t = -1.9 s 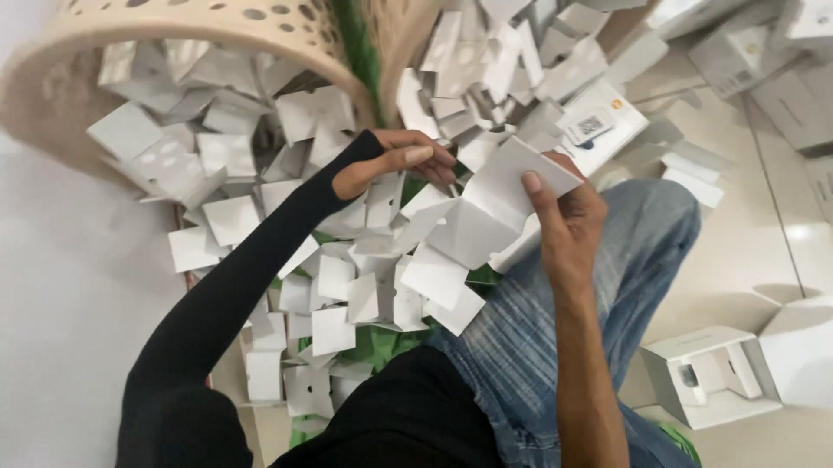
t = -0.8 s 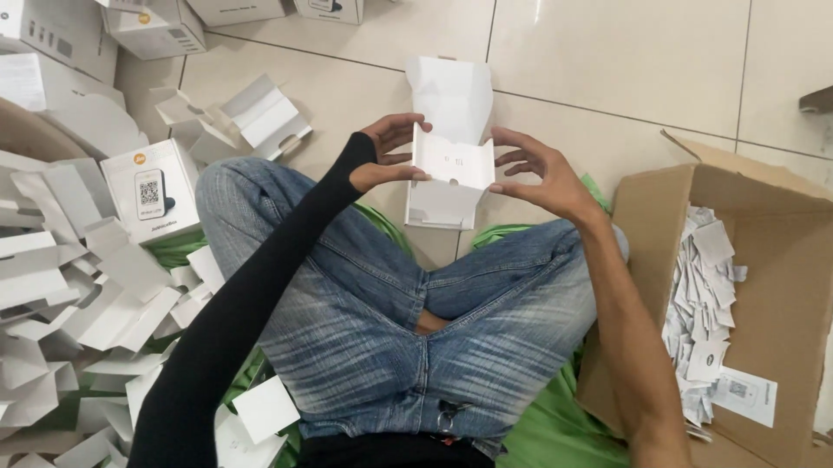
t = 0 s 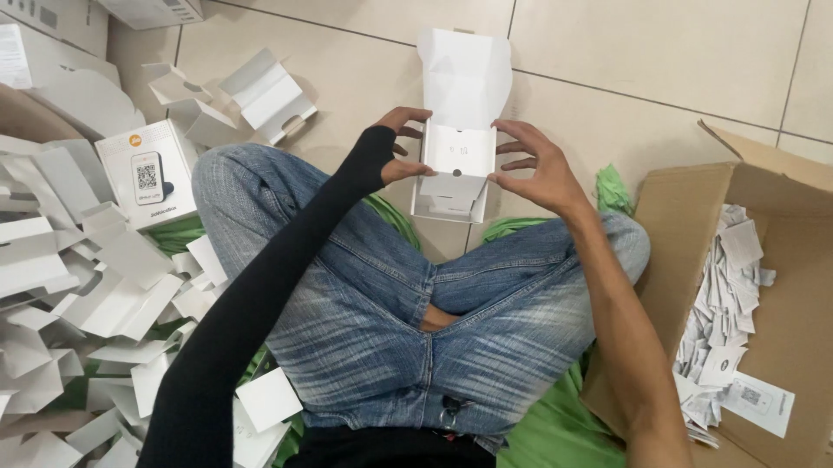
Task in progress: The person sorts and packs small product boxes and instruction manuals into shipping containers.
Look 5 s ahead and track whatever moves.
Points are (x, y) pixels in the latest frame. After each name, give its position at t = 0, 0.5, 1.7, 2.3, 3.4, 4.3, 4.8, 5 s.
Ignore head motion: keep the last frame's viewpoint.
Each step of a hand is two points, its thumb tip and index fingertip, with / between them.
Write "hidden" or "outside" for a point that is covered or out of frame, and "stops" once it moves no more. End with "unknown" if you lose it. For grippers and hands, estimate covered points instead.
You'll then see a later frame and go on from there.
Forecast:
white product box: (450, 199) (450, 199) (461, 164) (464, 158) (476, 147) (500, 123) (527, 121) (531, 121)
left hand: (433, 177)/(427, 113) (439, 176)/(436, 113) (458, 94)/(429, 64) (440, 154)/(443, 92) (449, 193)/(440, 160) (470, 137)/(452, 119) (477, 158)/(491, 103) (502, 172)/(504, 150)
right hand: (490, 181)/(495, 123) (495, 182)/(501, 125) (489, 113)/(520, 78) (493, 157)/(507, 107) (494, 195)/(504, 169) (538, 142)/(545, 132) (541, 177)/(553, 146) (539, 176)/(544, 168)

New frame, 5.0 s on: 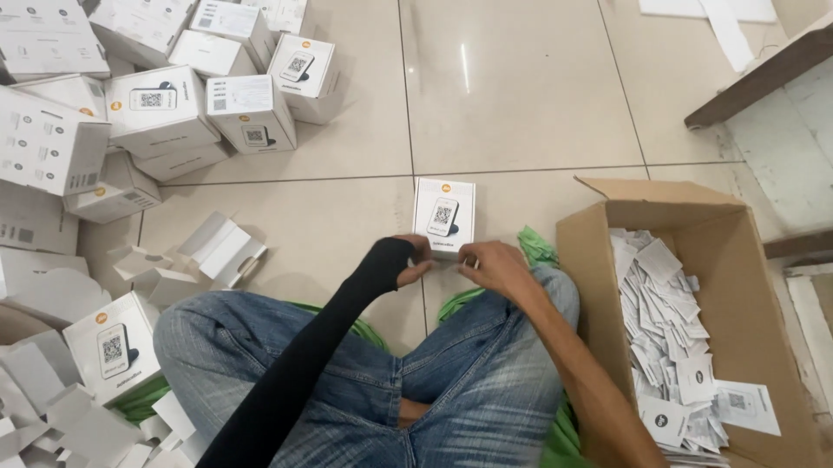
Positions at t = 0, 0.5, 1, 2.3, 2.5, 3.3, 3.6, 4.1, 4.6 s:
white product box: (47, 143) (47, 143) (47, 143) (280, 177) (369, 242) (393, 248) (392, 254) (395, 258) (382, 287)
left hand: (431, 264)/(429, 246) (449, 222)/(454, 162) (265, 266)/(251, 215) (163, 183)/(195, 162) (329, 208)/(330, 187) (385, 276)/(381, 281) (387, 282)/(391, 292) (362, 254)/(373, 242) (446, 222)/(451, 190)
right hand: (462, 260)/(465, 251) (445, 238)/(452, 186) (326, 268)/(322, 225) (280, 154)/(272, 144) (366, 218)/(367, 198) (424, 252)/(428, 234) (423, 252)/(431, 232) (431, 256)/(433, 238) (499, 317)/(509, 275)

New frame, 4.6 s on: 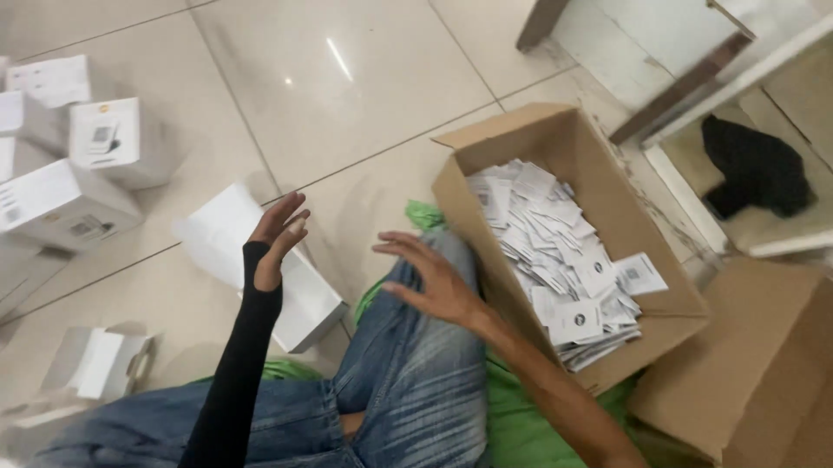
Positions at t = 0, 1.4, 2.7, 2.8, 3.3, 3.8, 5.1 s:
white instruction manuals: hidden (533, 156) (305, 304) (303, 314) (302, 322) (301, 331) (301, 331)
white slotted cardboard insert: hidden hidden hidden hidden hidden outside (285, 317)
left hand: (297, 226)/(292, 193) (514, 143)/(513, 155) (305, 300)/(305, 287) (306, 300)/(310, 296) outside outside (259, 321)/(250, 309)
right hand: (383, 291)/(375, 249) (545, 213)/(550, 200) (313, 304)/(297, 270) (303, 324)/(285, 286) (61, 418)/(24, 405) outside (293, 297)/(283, 289)

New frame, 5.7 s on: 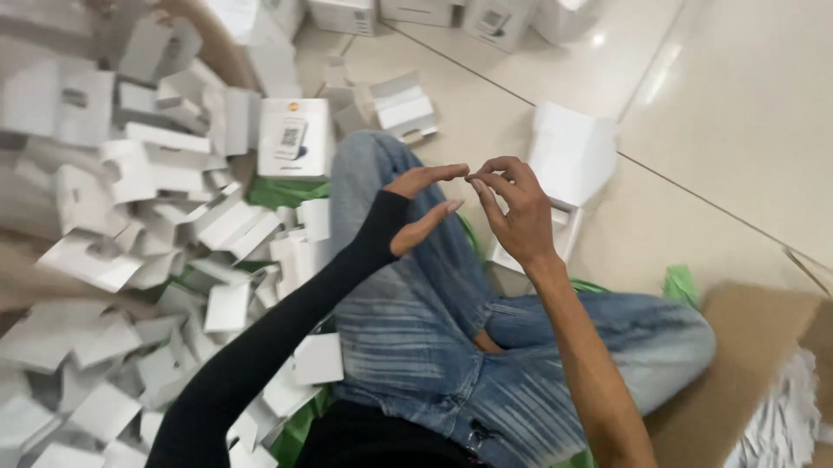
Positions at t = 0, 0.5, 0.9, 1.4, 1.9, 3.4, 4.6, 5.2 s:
white product box: (547, 234) (547, 234) (547, 234) (547, 234) (547, 234) (543, 221) (555, 215) (554, 220)
white folded cardboard insert: hidden hidden (163, 326) (219, 246) (477, 208) (547, 215) hidden hidden
left hand: (454, 202)/(459, 166) (140, 299)/(145, 274) (133, 334)/(139, 317) (116, 273)/(154, 246) (434, 233)/(428, 154) (570, 142)/(552, 130) (543, 208)/(531, 167) (513, 251)/(507, 227)
right hand: (474, 186)/(474, 180) (186, 317)/(179, 312) (192, 377)/(169, 364) (244, 233)/(241, 222) (541, 222)/(573, 176) (603, 168)/(633, 151) (582, 219)/(618, 191) (561, 266)/(573, 249)

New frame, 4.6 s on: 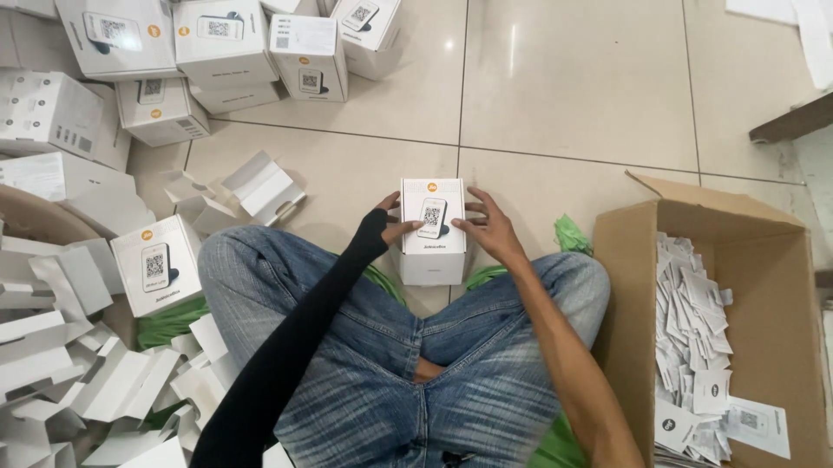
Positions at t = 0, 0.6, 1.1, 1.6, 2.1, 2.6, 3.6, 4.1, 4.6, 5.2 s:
white product box: (432, 227) (432, 233) (432, 230) (455, 196) (461, 207) outside hidden hidden hidden hidden
white product box: (72, 192) (72, 192) (72, 192) (72, 192) (72, 192) (72, 192) (72, 192) (67, 184) (92, 180) (59, 196)
left hand: (420, 226)/(396, 193) (413, 275)/(401, 254) (413, 271)/(404, 262) (437, 192)/(415, 168) (425, 247)/(441, 207) (472, 221)/(469, 159) (146, 171)/(64, 137) (75, 212)/(60, 208) (109, 216)/(56, 209) (111, 234)/(77, 225)
right hand: (454, 222)/(472, 186) (456, 269)/(463, 249) (452, 277)/(465, 243) (478, 199)/(489, 176) (479, 259)/(482, 247) (467, 235)/(470, 182) (149, 210)/(117, 162) (74, 212)/(20, 168) (133, 166)/(124, 148) (82, 228)/(17, 167)

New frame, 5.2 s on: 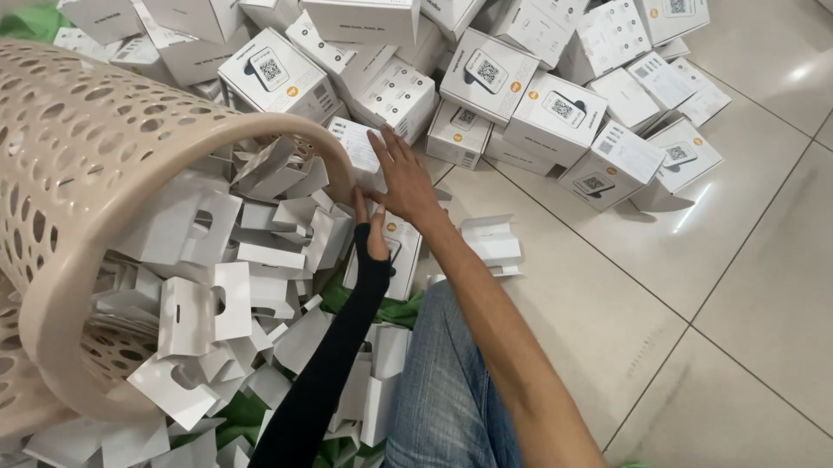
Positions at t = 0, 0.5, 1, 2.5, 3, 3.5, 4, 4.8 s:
white product box: (357, 152) (413, 175) (615, 321) (627, 394) stops
left hand: (378, 210)/(358, 185) (392, 223)/(352, 191) (586, 352)/(593, 278) outside outside outside outside outside
right hand: (368, 196)/(370, 133) (425, 208)/(450, 146) (683, 375)/(712, 320) outside outside outside outside outside

